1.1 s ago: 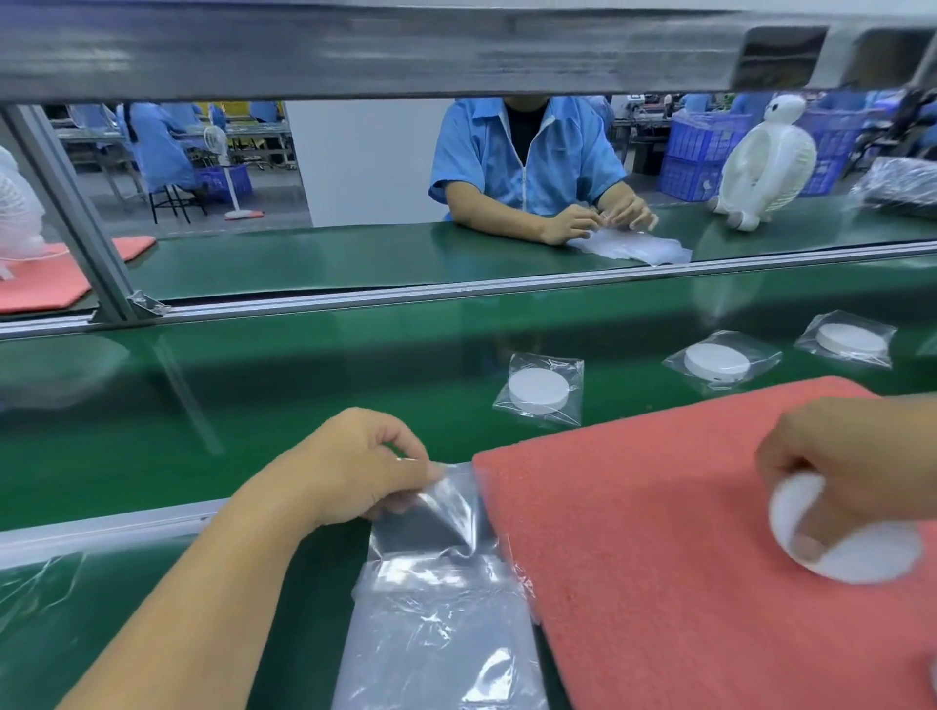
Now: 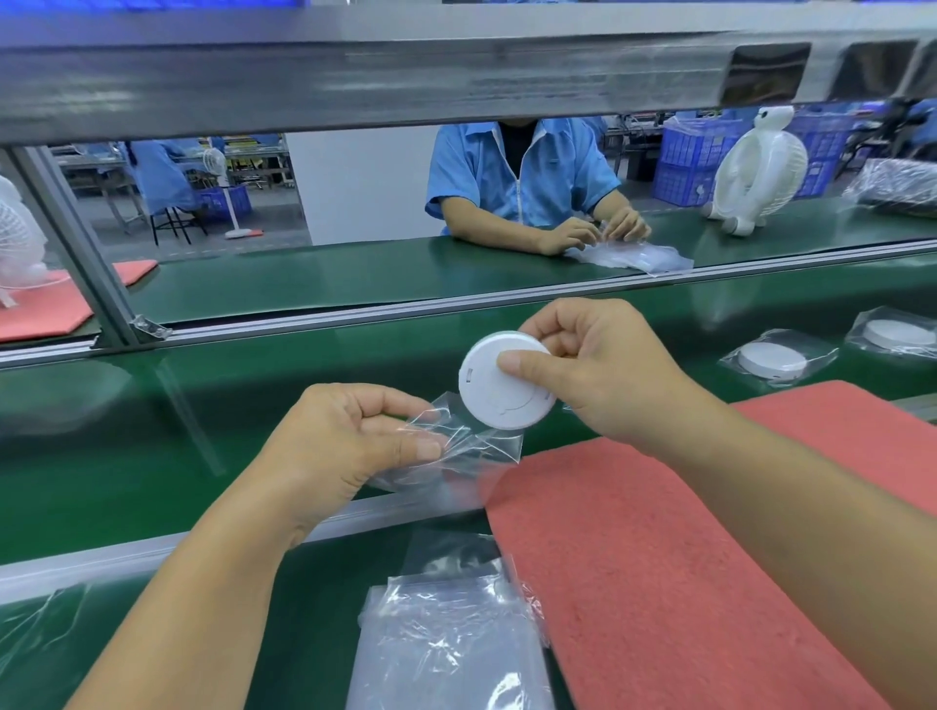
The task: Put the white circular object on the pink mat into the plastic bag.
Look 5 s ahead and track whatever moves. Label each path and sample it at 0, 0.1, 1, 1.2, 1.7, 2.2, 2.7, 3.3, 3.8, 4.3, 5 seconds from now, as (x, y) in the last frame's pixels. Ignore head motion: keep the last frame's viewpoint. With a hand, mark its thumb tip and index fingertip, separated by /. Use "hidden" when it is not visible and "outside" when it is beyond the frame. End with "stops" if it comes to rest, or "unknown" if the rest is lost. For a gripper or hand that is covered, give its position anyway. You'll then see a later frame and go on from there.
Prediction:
white round disc: (507, 381) (502, 386) (484, 426) (600, 485) stops
small clear plastic bag: (454, 451) (449, 453) (472, 434) (591, 491) stops
white round disc: hidden hidden hidden outside outside (516, 431) (479, 404) (484, 389) (492, 374) (496, 390) (485, 403)
small clear plastic bag: hidden hidden hidden (439, 607) (446, 607) (434, 541) (443, 469) (443, 464) (447, 461) (445, 460) (460, 471)
left hand: (443, 450)/(441, 411) (443, 441)/(441, 414) (446, 592)/(450, 577) (440, 585)/(432, 568) (420, 577)/(416, 581) (431, 499)/(408, 493) (441, 437)/(442, 476) (430, 437)/(440, 449) (442, 450)/(438, 459) (437, 442)/(441, 453) (436, 410)/(448, 443)
right hand: (500, 357)/(517, 350) (497, 361)/(511, 354) (493, 412)/(503, 398) (652, 565)/(649, 508) outside (523, 458)/(521, 420) (473, 415)/(482, 395) (483, 383)/(476, 356) (491, 369)/(481, 334) (493, 381)/(478, 348) (485, 396)/(469, 354)

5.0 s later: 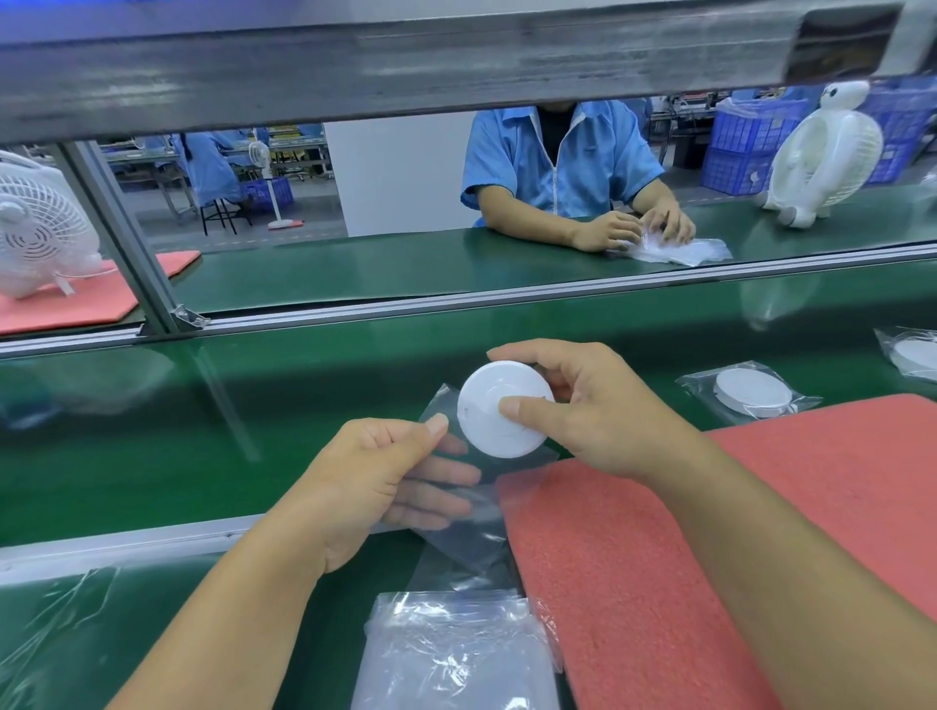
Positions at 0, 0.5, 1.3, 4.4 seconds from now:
white round disc: (505, 408) (522, 379) (503, 416) hidden
pink foam mat: (750, 589) (750, 589) (750, 589) outside
left hand: (451, 416)/(465, 449) (451, 438)/(456, 452) (463, 437)/(476, 446) unknown
right hand: (505, 401)/(490, 356) (521, 374)/(515, 331) (502, 411)/(497, 362) unknown

